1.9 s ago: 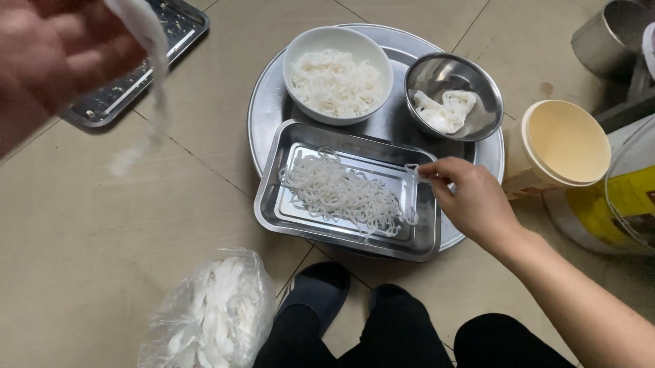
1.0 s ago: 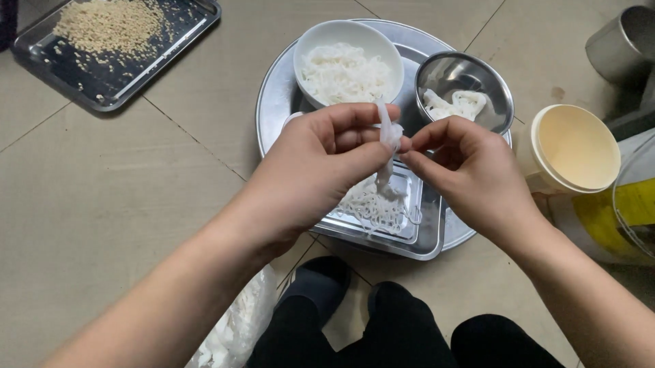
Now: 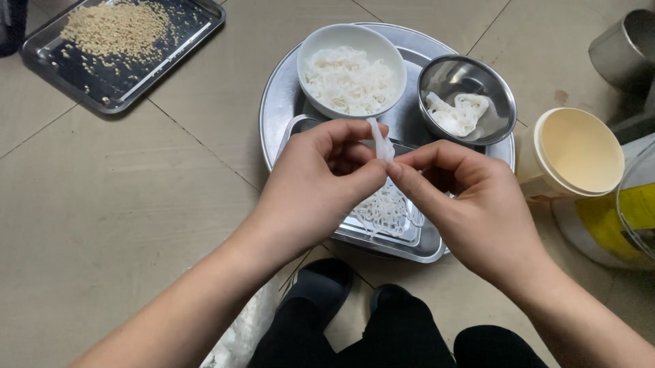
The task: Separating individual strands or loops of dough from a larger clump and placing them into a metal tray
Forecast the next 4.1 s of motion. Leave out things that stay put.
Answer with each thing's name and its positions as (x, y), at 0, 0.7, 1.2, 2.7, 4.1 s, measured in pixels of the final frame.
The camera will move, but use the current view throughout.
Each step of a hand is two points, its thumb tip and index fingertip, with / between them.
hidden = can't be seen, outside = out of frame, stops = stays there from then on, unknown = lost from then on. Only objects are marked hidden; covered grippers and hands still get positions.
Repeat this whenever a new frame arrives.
thin bunch of white dough strands: (384, 149) (383, 151) (371, 151) (253, 41) (388, 160)
left hand: (380, 172)/(390, 136) (389, 176)/(382, 140) (374, 171)/(382, 141) outside (373, 160)/(377, 133)
right hand: (396, 176)/(391, 178) (402, 174)/(389, 178) (405, 174)/(392, 177) (443, 196)/(440, 186) (419, 162)/(404, 166)

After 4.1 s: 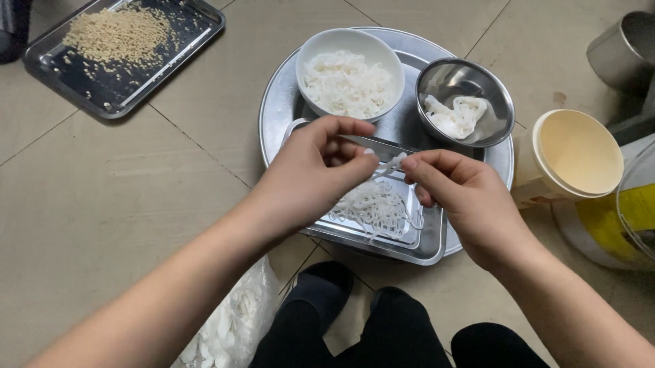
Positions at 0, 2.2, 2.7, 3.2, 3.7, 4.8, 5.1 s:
thin bunch of white dough strands: (385, 164) (232, 59) (378, 163) (382, 164) (344, 169) (72, 43) (64, 61)
single white dough strand: hidden hidden hidden hidden (392, 177) (444, 192) (442, 204)
left hand: (369, 164)/(373, 138) outside (370, 152)/(380, 128) (376, 175)/(378, 137) (327, 138)/(329, 110) outside/(34, 16) outside
right hand: (415, 166)/(401, 170) (452, 188)/(447, 184) (402, 168)/(383, 180) (399, 179)/(387, 180) (440, 160)/(424, 167) (482, 193)/(482, 193) (478, 179)/(470, 181)

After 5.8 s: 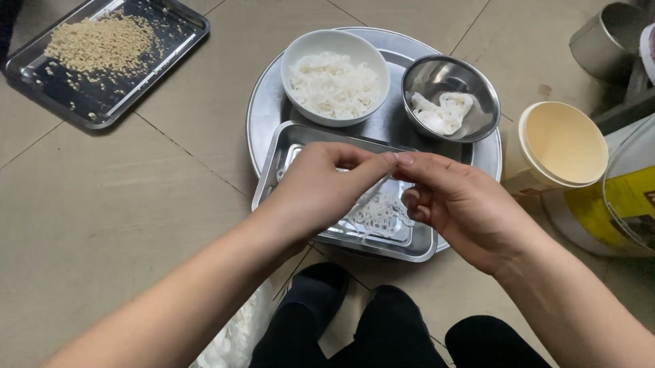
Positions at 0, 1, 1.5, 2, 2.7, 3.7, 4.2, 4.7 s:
thin bunch of white dough strands: (377, 184) (254, 114) (127, 60) (84, 83) hidden (301, 97) (253, 71) (357, 165)
left hand: (386, 162)/(384, 177) (205, 90)/(226, 102) (70, 24)/(112, 32) (91, 7)/(107, 21) (380, 151)/(379, 158) (276, 88)/(291, 69) (226, 53)/(227, 13) (346, 155)/(343, 126)
right hand: (412, 161)/(390, 165) (461, 178)/(453, 182) (487, 187)/(476, 196) (480, 172)/(479, 176) (410, 192)/(445, 192) (436, 215)/(430, 210) (445, 219)/(429, 203) (413, 188)/(409, 171)

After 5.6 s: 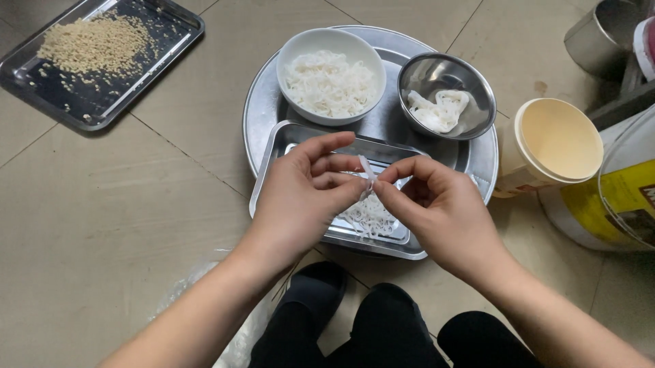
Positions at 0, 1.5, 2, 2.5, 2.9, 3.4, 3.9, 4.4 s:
thin bunch of white dough strands: (368, 178) (125, 44) (337, 162) (369, 175) (359, 198) (344, 191) (345, 197) (316, 191)
left hand: (359, 187)/(351, 142) (60, 11)/outside (331, 144)/(324, 97) (363, 188)/(360, 143) (338, 193)/(340, 144) (253, 169)/(252, 122) (253, 157)/(255, 113) (298, 147)/(336, 110)
right hand: (381, 191)/(380, 192) (451, 205)/(454, 209) (407, 191)/(405, 186) (373, 197)/(368, 200) (393, 187)/(388, 187) (453, 185)/(451, 188) (453, 176)/(450, 180) (417, 181)/(408, 172)

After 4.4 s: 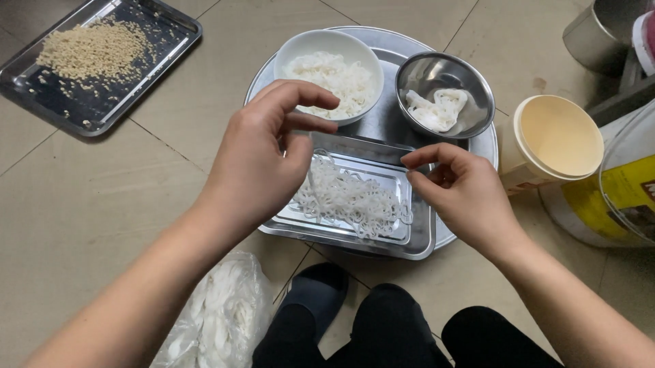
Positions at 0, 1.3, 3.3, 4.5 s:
thick white dough clump: (437, 109) (437, 109) hidden (548, 69)
left hand: (294, 146)/(331, 109) (366, 219)/(389, 204) (345, 206)/(358, 191) (451, 189)/(466, 142)
right hand: (414, 179)/(405, 170) (455, 153)/(451, 148) unknown

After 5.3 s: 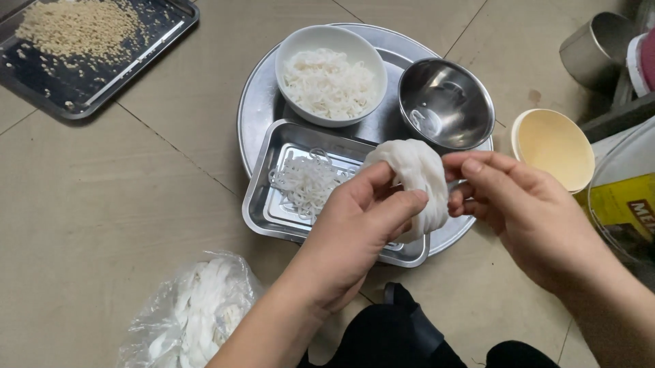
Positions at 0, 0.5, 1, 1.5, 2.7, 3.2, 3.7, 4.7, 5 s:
thick white dough clump: (418, 179) (410, 180) (410, 185) (407, 179) (212, 98) (169, 98) (78, 96) (392, 171) (394, 181)
small white dough bundle: hidden hidden hidden hidden hidden (568, 149) (520, 137) (424, 113) (424, 113)
left hand: (415, 202)/(432, 177) (408, 215)/(426, 191) (426, 212)/(427, 201) (385, 191)/(406, 194) unknown
right hand: (475, 169)/(444, 166) (427, 222)/(410, 203) (441, 210)/(425, 195) (481, 176)/(443, 182) (522, 140)/(510, 146) (599, 108)/(591, 96) unknown

